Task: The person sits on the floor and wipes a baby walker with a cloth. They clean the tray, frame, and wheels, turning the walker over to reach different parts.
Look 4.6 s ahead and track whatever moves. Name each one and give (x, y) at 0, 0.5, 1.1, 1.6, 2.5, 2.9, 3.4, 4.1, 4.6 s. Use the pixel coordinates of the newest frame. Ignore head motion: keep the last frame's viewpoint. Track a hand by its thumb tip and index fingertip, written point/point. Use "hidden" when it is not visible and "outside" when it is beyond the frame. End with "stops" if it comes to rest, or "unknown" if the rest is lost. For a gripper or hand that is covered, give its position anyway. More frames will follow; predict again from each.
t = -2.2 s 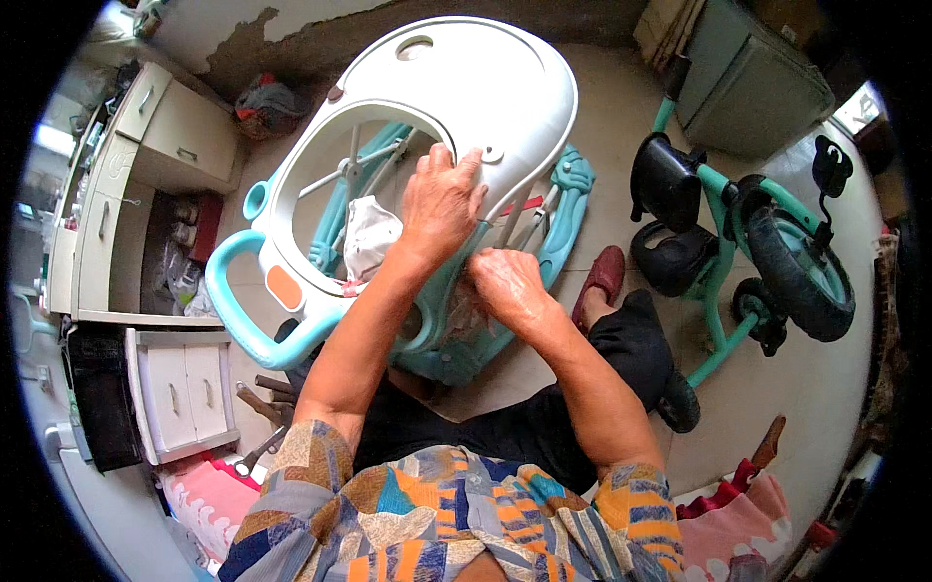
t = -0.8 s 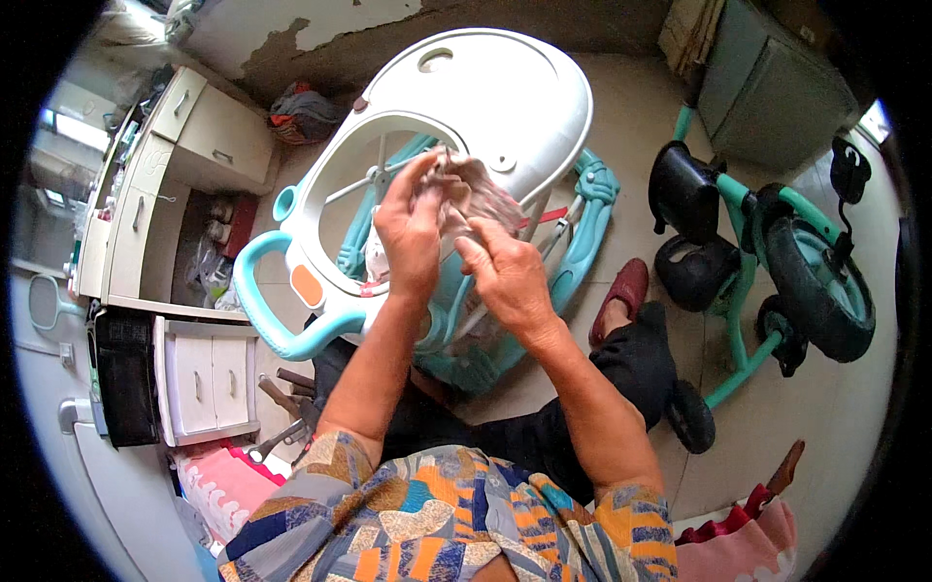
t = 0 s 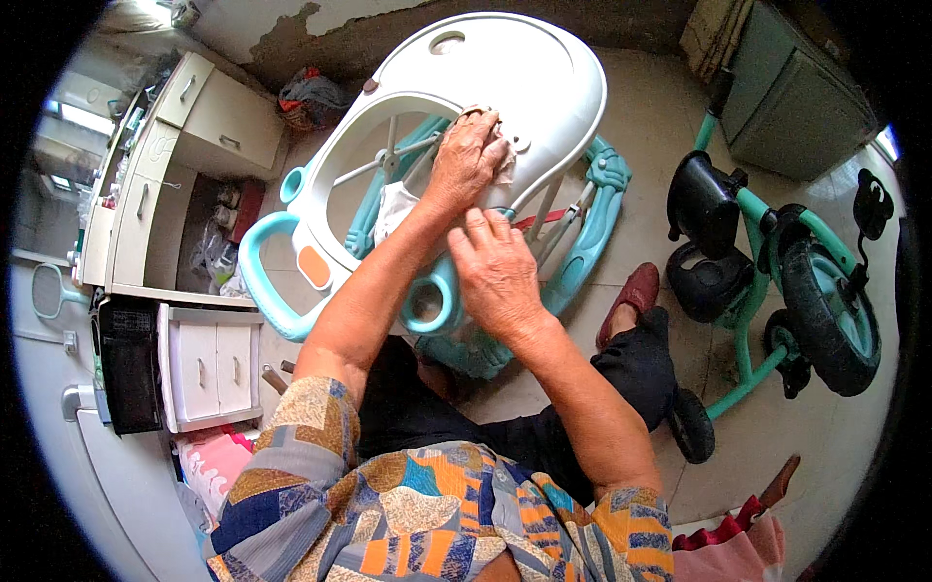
white and teal baby walker: (449, 189) (453, 173) (460, 161) (465, 159) (470, 157) (465, 167) (476, 158) stops
pink patterned cloth: (492, 160) (471, 141) (471, 152) (458, 173) (453, 103) (505, 179) (471, 96) (536, 73) (566, 128)
left hand: (499, 142)/(494, 115) (486, 167)/(484, 129) (477, 195)/(483, 156) (457, 188)/(470, 166) (469, 120)/(464, 102) (533, 221)/(520, 179) (504, 108)/(477, 95) (557, 94)/(546, 78) (578, 166)/(581, 134)
right hand: (467, 257)/(465, 234) (503, 218)/(511, 192) (581, 149)/(581, 153) (562, 193)/(559, 199) (553, 208)/(548, 210) (550, 213)/(542, 214) (561, 213)/(543, 220) (549, 231)/(531, 240) (543, 235)/(525, 241)

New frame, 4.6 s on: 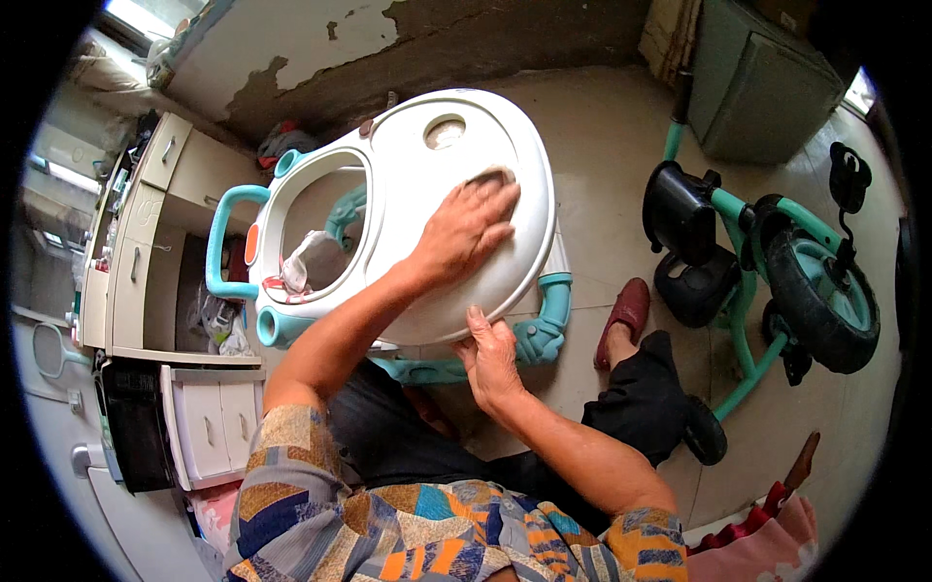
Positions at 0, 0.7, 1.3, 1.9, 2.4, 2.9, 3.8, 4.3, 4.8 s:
white and teal baby walker: (405, 230) (414, 230) (388, 251) (402, 254) (391, 270) (385, 271) (385, 280) (371, 295) (371, 295)
pink patterned cloth: (492, 182) (376, 111) (429, 262) (483, 177) (478, 292) (407, 227) (375, 354) (437, 401) (427, 416)
left hand: (508, 227)/(512, 184) (407, 108)/(402, 100) (445, 316)/(447, 274) (486, 224)/(471, 180) (458, 325)/(473, 288) (423, 280)/(419, 247) (377, 374)/(370, 349) (425, 418)/(431, 400) (345, 397)/(368, 385)
right hand: (474, 308)/(461, 309) (476, 305)/(462, 313) (477, 315)/(461, 309) (496, 303)/(476, 309) (494, 327)/(469, 323) (493, 318)/(472, 316) (497, 316)/(476, 314) (453, 387)/(449, 392) (465, 389)/(495, 399)

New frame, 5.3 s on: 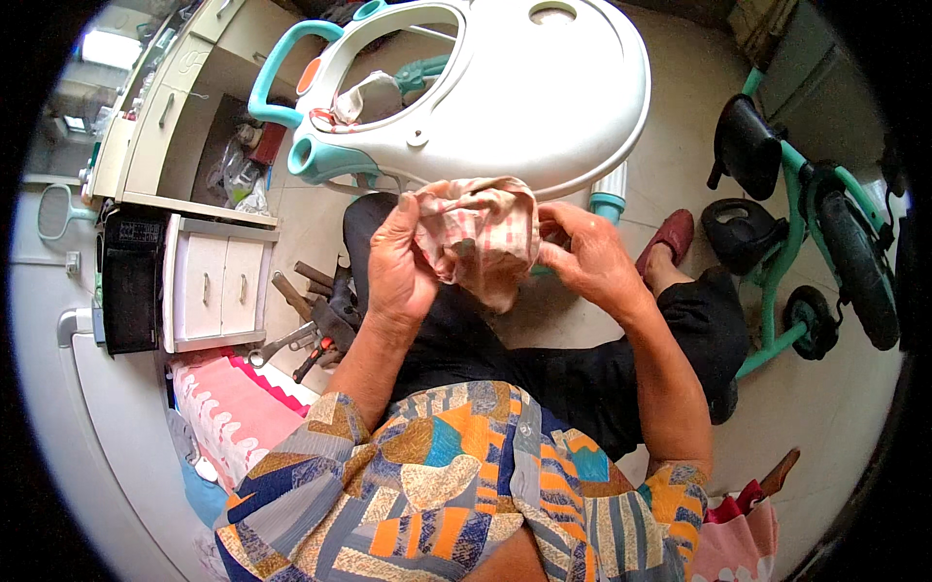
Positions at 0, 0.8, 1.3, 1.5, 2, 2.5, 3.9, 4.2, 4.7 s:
white and teal baby walker: (469, 105) (469, 105) (480, 95) (483, 89) (485, 90) (475, 103) (476, 120) (480, 96) (509, 80)
pink patterned cloth: (478, 237) (498, 267) (539, 240) (538, 241) (564, 229) (567, 258) (645, 197) (591, 216) (542, 217)
left hand: (400, 199)/(441, 190) (461, 230)/(472, 214) (441, 171)/(462, 172) (441, 169)/(462, 169) (424, 180)/(450, 181) (380, 211)/(379, 202) (456, 99)/(429, 104) (456, 71)/(433, 79) (480, 41)/(453, 46)
right hand: (533, 246)/(535, 223) (504, 250)/(490, 241) (545, 200)/(547, 197) (541, 202)/(550, 204) (577, 175)/(577, 173) (574, 195)/(567, 201) (669, 165)/(679, 150) (606, 162)/(605, 157) (560, 169)/(556, 168)

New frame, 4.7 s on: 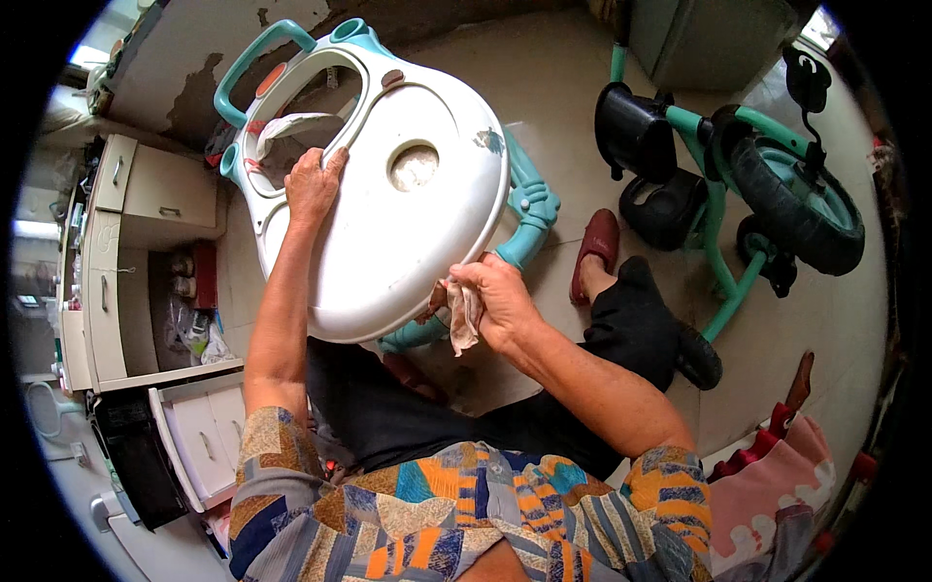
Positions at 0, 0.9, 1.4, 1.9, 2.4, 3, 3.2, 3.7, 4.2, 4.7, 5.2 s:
white and teal baby walker: (382, 189) (383, 208) (372, 196) (369, 198) (365, 195) (369, 221) (363, 225) (354, 223) (356, 227) (345, 240) (377, 255)
pink patterned cloth: (459, 310) (531, 270) (529, 219) (526, 182) (522, 150) (498, 323) (487, 333) (481, 369) (473, 345) (427, 212) (402, 111)
left hand: (345, 151)/(324, 163) (357, 195)/(337, 186) (360, 196)/(337, 183) (364, 195)/(342, 185) (362, 184)/(342, 182) (363, 177)/(343, 180) (343, 178)/(326, 173) (270, 303)/(285, 294) (258, 288)/(274, 275) (179, 244)/(195, 232) (137, 225)/(154, 204)
right hand: (456, 261)/(454, 257) (525, 196)/(517, 206) (512, 153)/(511, 154) (436, 93)/(450, 94) (498, 118)/(490, 126) (517, 263)/(499, 250) (506, 279)/(494, 265) (493, 307)/(472, 304) (487, 267)/(467, 279) (433, 55)/(424, 68) outside

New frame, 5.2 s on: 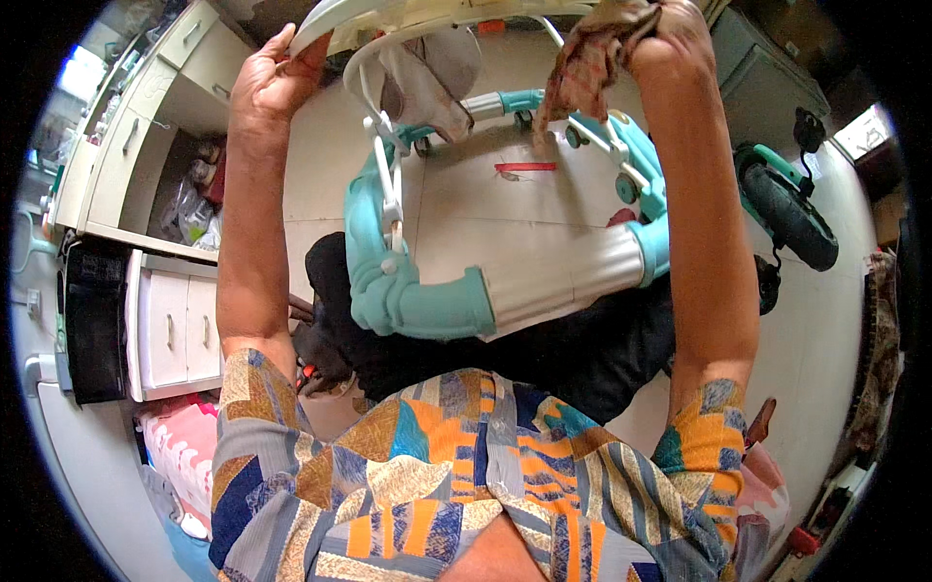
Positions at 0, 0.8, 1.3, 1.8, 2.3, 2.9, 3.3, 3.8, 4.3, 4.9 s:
white and teal baby walker: (495, 153) (476, 153) (464, 104) (443, 80) (442, 53) (425, 28) (442, 26) (378, 36) (375, 47) (368, 62)
pink patterned cloth: (590, 61) (558, 13) (568, 203) outside (543, 73) outside (392, 66) outside outside (219, 61)
left hand: (275, 38)/(301, 31) (480, 299)/(456, 276) (453, 112)/(455, 152) (337, 81)/(354, 84) (320, 98)/(313, 46) (330, 37)/(320, 33) (333, 32)/(321, 32) (231, 40)/(266, 54) (209, 37)/(259, 39) (191, 52)/(247, 38)
right hand: outside outside (563, 55)/(583, 69) outside outside outside outside outside outside (242, 67)/(238, 68)

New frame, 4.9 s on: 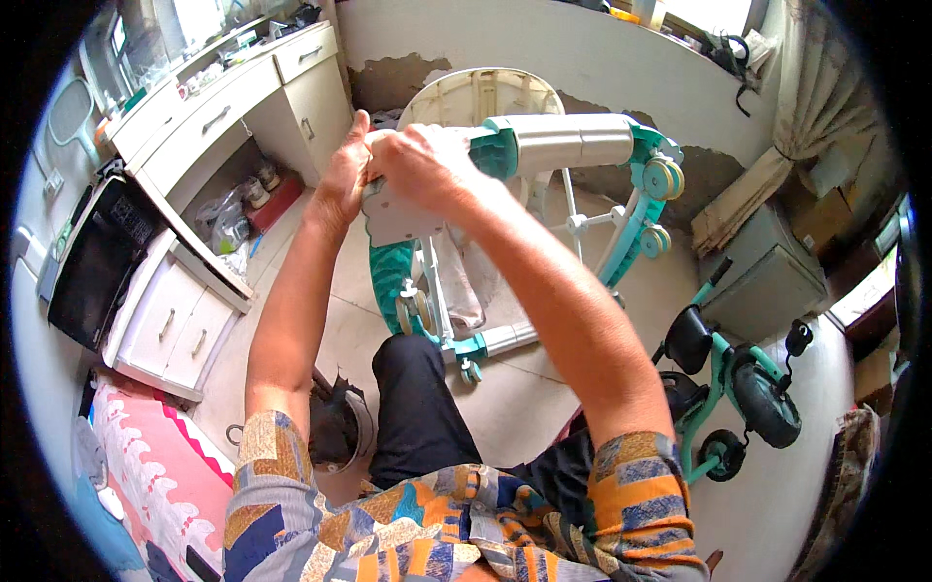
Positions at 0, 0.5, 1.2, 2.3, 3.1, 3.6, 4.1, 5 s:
pink patterned cloth: (382, 143) (466, 106) (564, 147) (579, 129) (447, 151) (420, 196) (366, 311) (350, 216)
left hand: (358, 111)/(403, 129) (394, 144)/(404, 151) (375, 151)/(396, 169) (372, 148)/(392, 170) (314, 198)/(352, 183) (348, 201)/(358, 179) (352, 307)/(350, 275) (356, 231)/(347, 209)
right hand: (400, 165)/(393, 162) (527, 102)/(523, 99) (561, 124)/(575, 108) (567, 167)/(561, 147) (364, 204)/(355, 185) (371, 270)/(356, 254) (374, 277)/(365, 268) (491, 391)/(485, 387)

